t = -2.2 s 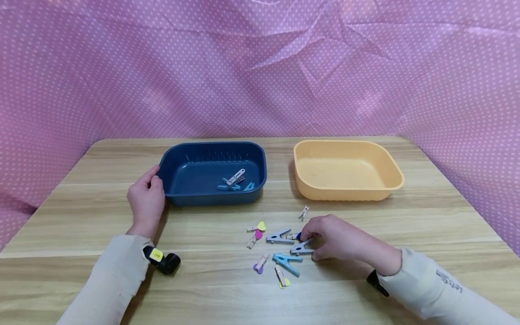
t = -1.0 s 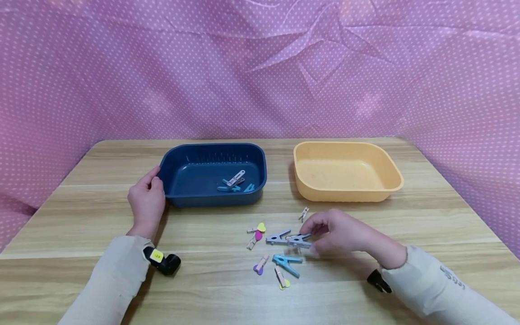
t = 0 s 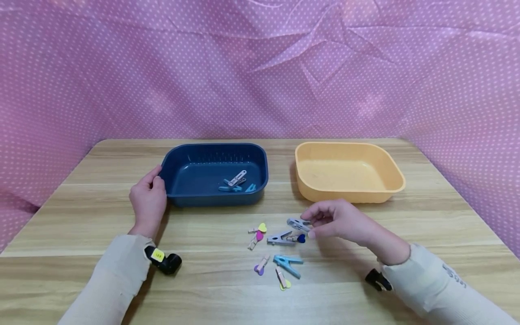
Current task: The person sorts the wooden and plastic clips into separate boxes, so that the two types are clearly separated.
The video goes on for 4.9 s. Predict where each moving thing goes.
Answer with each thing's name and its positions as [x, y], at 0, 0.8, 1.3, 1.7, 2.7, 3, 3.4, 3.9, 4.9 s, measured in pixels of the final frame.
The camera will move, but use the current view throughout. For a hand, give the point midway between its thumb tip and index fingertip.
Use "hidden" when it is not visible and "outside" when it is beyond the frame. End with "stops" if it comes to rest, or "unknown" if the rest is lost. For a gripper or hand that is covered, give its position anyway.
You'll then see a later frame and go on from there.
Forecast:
pale lavender plastic clip: [299, 225] [299, 200] [290, 187] [283, 180] [258, 163] [252, 161] [250, 159] [237, 187] [237, 187]
right hand: [301, 227] [299, 204] [291, 192] [282, 185] [259, 167] [253, 165] [250, 163] [252, 165] [257, 171]

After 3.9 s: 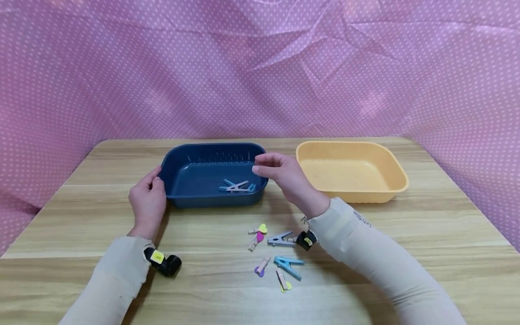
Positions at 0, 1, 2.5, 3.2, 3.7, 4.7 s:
right hand: [251, 164] [256, 169] [268, 218] [274, 230] [276, 237] [274, 241]

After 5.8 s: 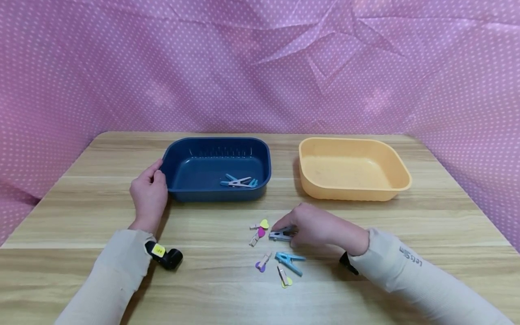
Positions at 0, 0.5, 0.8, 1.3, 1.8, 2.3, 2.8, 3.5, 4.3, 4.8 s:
pale lavender plastic clip: [281, 235] [279, 235] [279, 232] [279, 221] [278, 211] [275, 197] [267, 181] [259, 163] [243, 154] [239, 150]
right hand: [278, 236] [276, 237] [275, 235] [275, 223] [274, 212] [273, 198] [265, 182] [257, 165] [241, 155] [239, 152]

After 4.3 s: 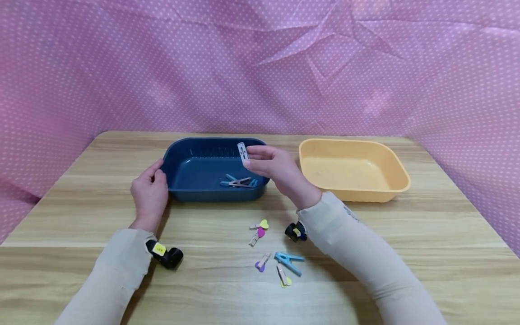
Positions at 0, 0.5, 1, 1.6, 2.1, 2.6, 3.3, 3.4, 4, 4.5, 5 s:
pale lavender plastic clip: [243, 153] [240, 150] [235, 161] stops
right hand: [241, 155] [239, 152] [241, 151] [250, 156] [254, 169] [259, 182] [270, 202] [271, 206] [276, 226] [279, 240] [281, 255]

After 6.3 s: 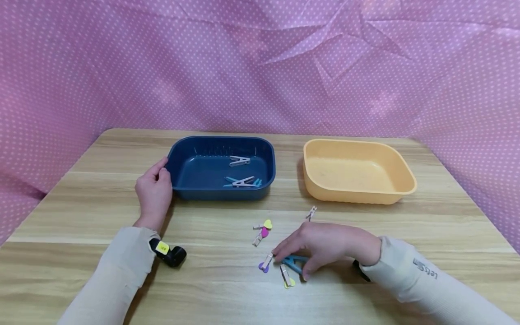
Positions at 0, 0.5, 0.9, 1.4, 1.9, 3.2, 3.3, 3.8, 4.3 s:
light blue plastic clip: [293, 263] [294, 262] [293, 262] [293, 260] [295, 257] [289, 231] [285, 224] [280, 202] [274, 186]
wooden clip with purple heart: [266, 263] [266, 262] [268, 262] [264, 277] stops
right hand: [284, 269] [282, 269] [282, 267] [281, 265] [285, 262] [278, 230] [276, 223] [273, 199] [269, 184]

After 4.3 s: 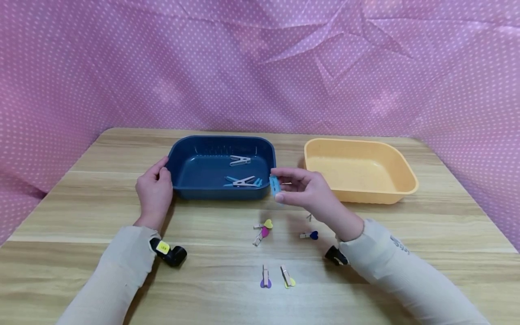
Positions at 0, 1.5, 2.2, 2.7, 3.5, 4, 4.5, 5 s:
light blue plastic clip: [275, 187] [260, 158] [251, 149] [249, 170] stops
right hand: [270, 184] [256, 150] [246, 140] [243, 141] [262, 138] [315, 138] [385, 135] [419, 144]

